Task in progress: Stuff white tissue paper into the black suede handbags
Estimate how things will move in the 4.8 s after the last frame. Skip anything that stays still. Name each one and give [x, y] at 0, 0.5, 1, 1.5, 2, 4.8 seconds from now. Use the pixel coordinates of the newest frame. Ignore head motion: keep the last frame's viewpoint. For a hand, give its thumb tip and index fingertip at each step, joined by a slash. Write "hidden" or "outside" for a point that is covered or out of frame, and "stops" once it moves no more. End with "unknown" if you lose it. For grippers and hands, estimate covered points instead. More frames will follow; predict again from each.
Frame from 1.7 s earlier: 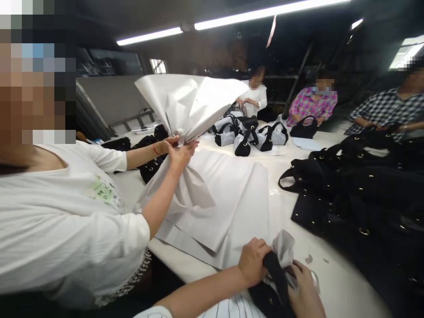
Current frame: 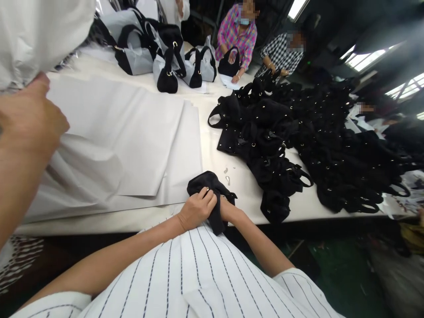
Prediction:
crumpled white tissue paper: hidden hidden hidden [208, 190] [202, 198] [221, 192]
left hand: [211, 200]/[215, 195] [216, 201]/[219, 204] [193, 188]/[201, 182] [206, 178]/[201, 181] [194, 206]/[196, 205] [190, 176]/[196, 185]

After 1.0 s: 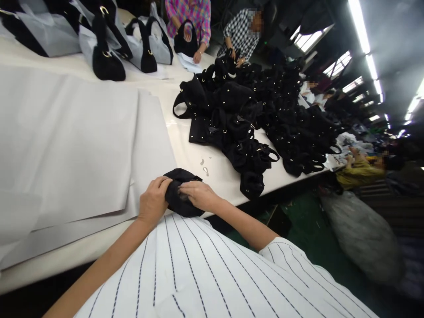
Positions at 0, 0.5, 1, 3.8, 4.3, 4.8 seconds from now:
black suede handbag: [184, 192] [189, 190] [181, 201] [188, 197] [186, 197] [188, 202]
crumpled white tissue paper: hidden [185, 188] [181, 197] [199, 187] [196, 185] [197, 192]
left hand: [167, 191]/[175, 182] [179, 177]/[175, 181] [171, 210]/[173, 208] [162, 179]/[171, 186] [162, 179]/[165, 187] [168, 176]/[169, 185]

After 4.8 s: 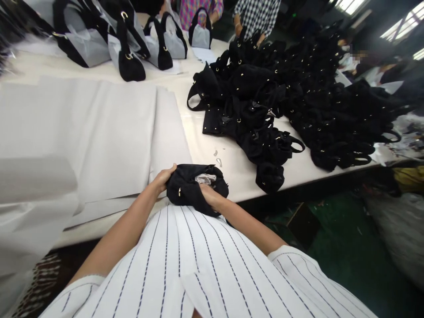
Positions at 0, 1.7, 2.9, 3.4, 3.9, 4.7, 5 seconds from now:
black suede handbag: [197, 188] [177, 171] [211, 151] [206, 170] [201, 188] [192, 168] [194, 163]
crumpled white tissue paper: [205, 179] [176, 176] hidden hidden hidden hidden [194, 158]
right hand: [191, 185]/[189, 194] [187, 184]/[186, 175] [219, 157]/[218, 159] unknown

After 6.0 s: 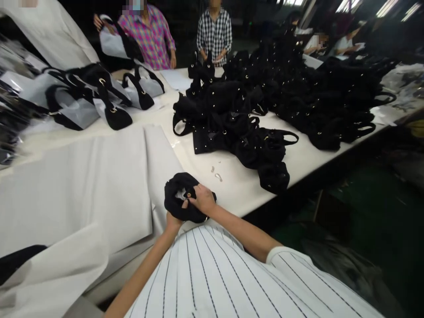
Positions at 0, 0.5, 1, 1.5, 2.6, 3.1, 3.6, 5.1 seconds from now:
black suede handbag: [187, 198] [192, 198] [191, 198] [190, 198] [190, 197] [192, 196] [197, 195] [189, 196]
crumpled white tissue paper: [182, 194] [191, 192] [187, 190] hidden hidden [191, 195] [194, 192] hidden
left hand: [188, 203]/[185, 205] [188, 199]/[182, 196] [188, 203]/[183, 199] [188, 201]/[185, 205] unknown
right hand: [190, 198]/[193, 194] [194, 201]/[198, 198] [191, 196]/[196, 193] [193, 197]/[196, 196] [191, 202]/[195, 199] [202, 191]/[198, 190] [211, 181]/[206, 179] [192, 202]/[193, 198]

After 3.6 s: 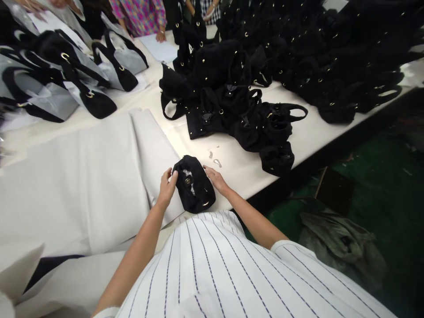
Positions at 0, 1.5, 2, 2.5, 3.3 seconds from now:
black suede handbag: [193, 184] [185, 185] [185, 184] [190, 185] [204, 183]
crumpled white tissue paper: [189, 181] hidden hidden [188, 190] [204, 182]
right hand: [207, 169]/[203, 166] [189, 191]/[189, 187] [188, 188]/[188, 183] [202, 157]/[199, 151] [218, 163]/[216, 165]

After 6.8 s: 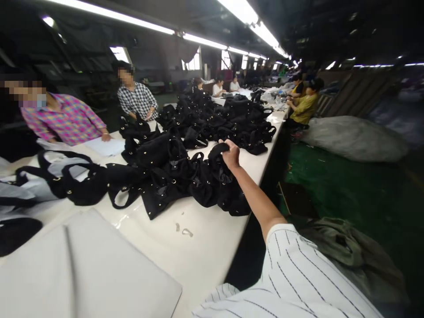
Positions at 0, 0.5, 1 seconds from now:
black suede handbag: [221, 163] [179, 266] [175, 289]
right hand: [220, 142]/[222, 151] [113, 298]/[134, 297] [168, 309]/[159, 284]

